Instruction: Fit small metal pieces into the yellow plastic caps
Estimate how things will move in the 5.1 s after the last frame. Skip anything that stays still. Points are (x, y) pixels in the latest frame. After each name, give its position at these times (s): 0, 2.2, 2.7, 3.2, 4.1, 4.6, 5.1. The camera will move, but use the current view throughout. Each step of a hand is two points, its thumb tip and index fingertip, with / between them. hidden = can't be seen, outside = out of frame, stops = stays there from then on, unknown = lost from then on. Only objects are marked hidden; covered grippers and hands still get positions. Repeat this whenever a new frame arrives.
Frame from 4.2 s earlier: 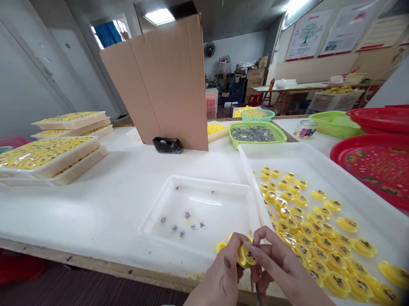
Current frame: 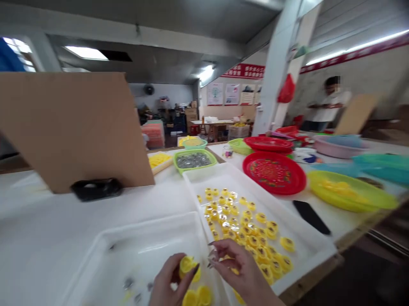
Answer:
yellow plastic cap: hidden (192, 282) (189, 285) (188, 289) (246, 214) hidden hidden
yellow plastic cap: hidden hidden hidden hidden (192, 277) (192, 277) (171, 287)
small metal piece: (212, 255) (194, 279) hidden hidden hidden hidden hidden
right hand: (215, 262)/(212, 247) (202, 287)/(195, 272) (204, 296)/(196, 261) (200, 291)/(190, 268) (246, 217)/(247, 213) unknown

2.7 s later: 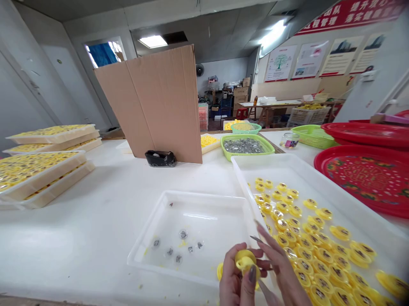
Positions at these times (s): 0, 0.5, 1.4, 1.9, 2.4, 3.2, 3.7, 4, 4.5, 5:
yellow plastic cap: (245, 261) (243, 263) (320, 220) hidden hidden hidden hidden hidden hidden hidden
yellow plastic cap: hidden hidden (240, 254) (240, 254) (222, 252) (200, 249) (226, 259) (228, 263) (226, 269) (287, 204)
small metal piece: hidden hidden hidden hidden hidden (212, 245) (229, 257) (232, 262) hidden hidden
right hand: (263, 278)/(256, 244) (255, 271)/(247, 247) (320, 223)/(321, 219) unknown

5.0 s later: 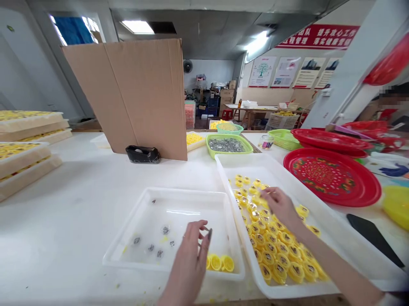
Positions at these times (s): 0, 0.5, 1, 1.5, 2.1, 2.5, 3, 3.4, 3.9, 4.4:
yellow plastic cap: (261, 196) (275, 199) hidden hidden hidden hidden hidden hidden hidden hidden
yellow plastic cap: (206, 261) (206, 261) (206, 261) (203, 256) (147, 229) (172, 230) (200, 239) (204, 238) (202, 230) (203, 231)
small metal piece: (166, 229) (166, 229) (166, 229) (166, 229) (183, 222) (195, 217) (209, 232) (209, 232) (209, 229) (204, 234)
left hand: (206, 233)/(208, 224) (201, 253)/(208, 250) (190, 256)/(205, 252) (205, 267)/(207, 253) (147, 233)/(149, 221) (174, 235)/(174, 222) (209, 243)/(200, 236) (211, 242)/(206, 235) (207, 239)/(203, 223) (206, 237)/(201, 220)
right hand: (260, 192)/(264, 195) (281, 197)/(276, 194) (282, 192)/(280, 192) (200, 207)/(198, 205) (168, 241)/(171, 234) (190, 211)/(193, 214) (210, 222)/(214, 228) (212, 227)/(218, 236) (212, 224)/(215, 234) (208, 232)/(212, 237)

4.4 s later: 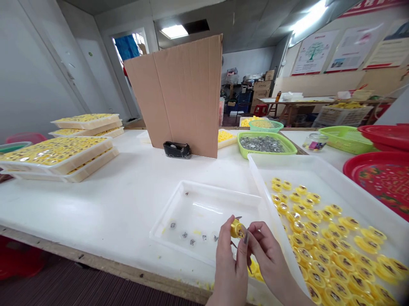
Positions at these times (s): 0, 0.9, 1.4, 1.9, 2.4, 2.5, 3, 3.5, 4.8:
yellow plastic cap: (238, 229) (239, 236) (291, 236) hidden hidden hidden hidden hidden hidden
yellow plastic cap: (254, 269) (254, 269) (254, 269) (254, 269) (224, 224) (219, 219) (206, 217) (235, 241) (251, 248)
small metal piece: (229, 254) (229, 254) (229, 254) (229, 254) (229, 254) (229, 254) (225, 234) (246, 229) (255, 246)
left hand: (241, 236)/(235, 218) (236, 237)/(238, 229) (254, 242)/(242, 217) (242, 271)/(252, 255) (229, 232)/(227, 223) (222, 224)/(220, 218) (213, 221)/(209, 212) (249, 248)/(239, 232) (255, 249)/(258, 240)
right hand: (245, 231)/(247, 237) (243, 233)/(244, 217) (293, 235)/(290, 226) unknown

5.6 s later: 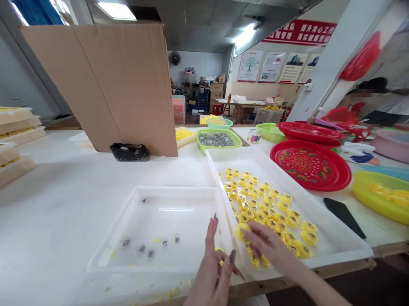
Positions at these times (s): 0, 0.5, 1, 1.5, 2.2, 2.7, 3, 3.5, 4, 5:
yellow plastic cap: (242, 230) (284, 202) hidden hidden hidden hidden hidden hidden hidden hidden
yellow plastic cap: (220, 254) (220, 254) (220, 250) (159, 218) (162, 220) (172, 226) (184, 231) (193, 233) (195, 237) (192, 246)
small metal piece: (177, 240) (177, 240) (177, 240) (177, 240) (177, 240) (189, 220) (187, 228) (195, 231) hidden hidden
left hand: (224, 251)/(208, 220) (208, 261)/(220, 245) (223, 263)/(225, 246) (161, 220)/(161, 214) (167, 221)/(165, 215) (178, 229)/(178, 222) (191, 240)/(192, 225) (196, 237)/(198, 229) (198, 241)/(201, 229) (190, 248)/(191, 233)
right hand: (247, 230)/(255, 240) (278, 203)/(284, 210) (274, 195)/(279, 199) (186, 244)/(185, 238) (190, 240)/(190, 230) (187, 216)/(192, 230) (186, 225)/(193, 236) (196, 230)/(198, 242) (201, 237)/(193, 237) (202, 240)/(202, 233)

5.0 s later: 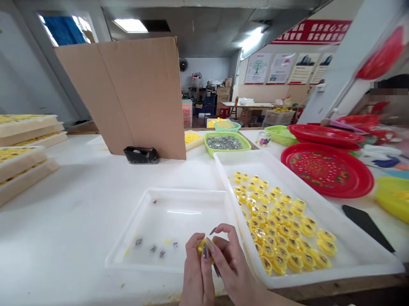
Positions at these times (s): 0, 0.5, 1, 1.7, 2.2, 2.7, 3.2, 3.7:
yellow plastic cap: (203, 248) (301, 219) (319, 240) hidden hidden hidden hidden hidden
small metal piece: (175, 245) (175, 245) (175, 245) (175, 245) (175, 245) (172, 241) (169, 238) (194, 210)
small metal piece: (162, 253) (162, 253) (162, 253) (162, 253) (162, 253) (165, 245) (168, 238) (193, 210)
left hand: (202, 249)/(201, 236) (205, 248)/(197, 229) (203, 252)/(198, 235) (143, 245)/(117, 239) (117, 245)/(105, 238) (119, 244)/(110, 236) (117, 243)/(115, 231) unknown
right hand: (214, 242)/(212, 235) (296, 219)/(297, 217) (309, 232)/(318, 242) unknown

